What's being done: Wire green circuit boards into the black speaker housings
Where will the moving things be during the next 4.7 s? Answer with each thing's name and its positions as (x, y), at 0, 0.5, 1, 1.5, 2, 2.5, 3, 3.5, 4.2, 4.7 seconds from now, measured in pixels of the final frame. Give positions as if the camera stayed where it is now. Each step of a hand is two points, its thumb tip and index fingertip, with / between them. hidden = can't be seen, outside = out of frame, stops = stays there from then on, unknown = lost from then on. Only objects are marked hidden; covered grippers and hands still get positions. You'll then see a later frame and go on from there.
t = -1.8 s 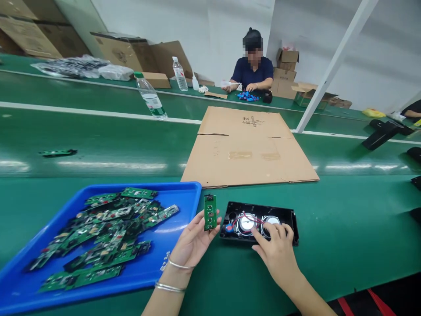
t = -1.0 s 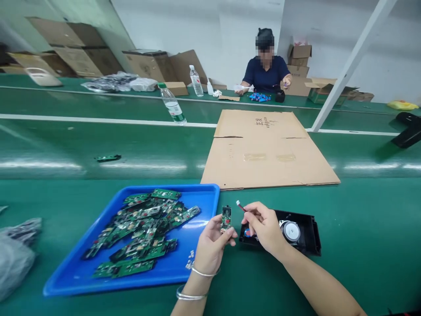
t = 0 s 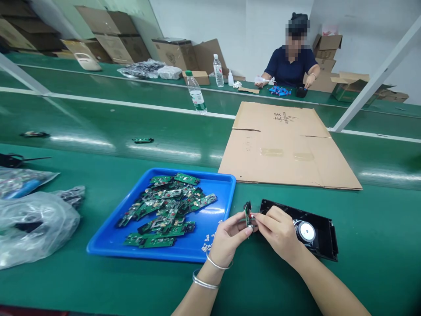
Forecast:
green circuit board: (248, 216) (252, 220) (270, 248) (277, 239) (281, 232) (284, 234) (283, 238) (281, 236) (281, 231) (284, 234)
left hand: (253, 229)/(251, 213) (255, 231)/(253, 214) (278, 258)/(270, 239) (286, 245)/(276, 229) (290, 239)/(283, 225) (289, 241)/(291, 228) (284, 242)/(297, 235) (283, 240)/(287, 230) (285, 234)/(283, 222) (286, 236)/(290, 227)
right hand: (258, 218)/(252, 221) (264, 220)/(258, 219) (279, 236)/(275, 235) (299, 226)/(297, 229) (295, 232)/(292, 237) (296, 233)/(292, 239) (291, 234)/(288, 228) (294, 226)/(288, 217) (296, 235)/(288, 235) (296, 234)/(289, 238)

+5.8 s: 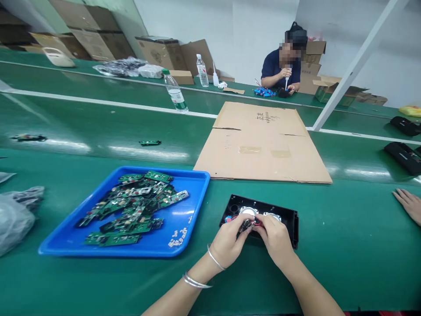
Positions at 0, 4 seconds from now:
left hand: (248, 227)/(256, 221) (248, 206)/(248, 203)

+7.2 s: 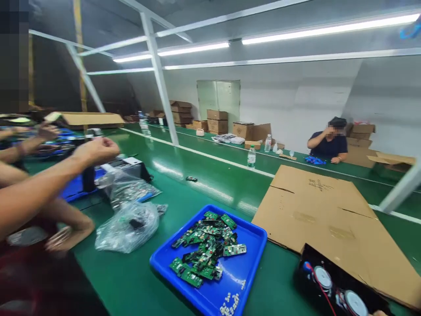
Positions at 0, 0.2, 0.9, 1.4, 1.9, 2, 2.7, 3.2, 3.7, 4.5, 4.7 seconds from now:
green circuit board: hidden hidden (282, 272) (287, 283) (292, 286) (293, 286) (294, 289) (338, 308) (332, 298) (332, 303) (333, 305)

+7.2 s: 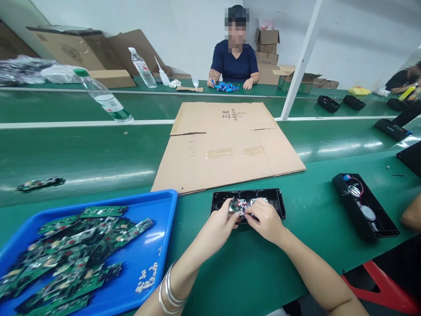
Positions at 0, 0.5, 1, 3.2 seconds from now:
green circuit board: (237, 207) (239, 205) (241, 205) (317, 207)
right hand: (245, 213)/(244, 218) (246, 211)/(246, 216) (248, 209)/(252, 206) (256, 225)/(256, 222)

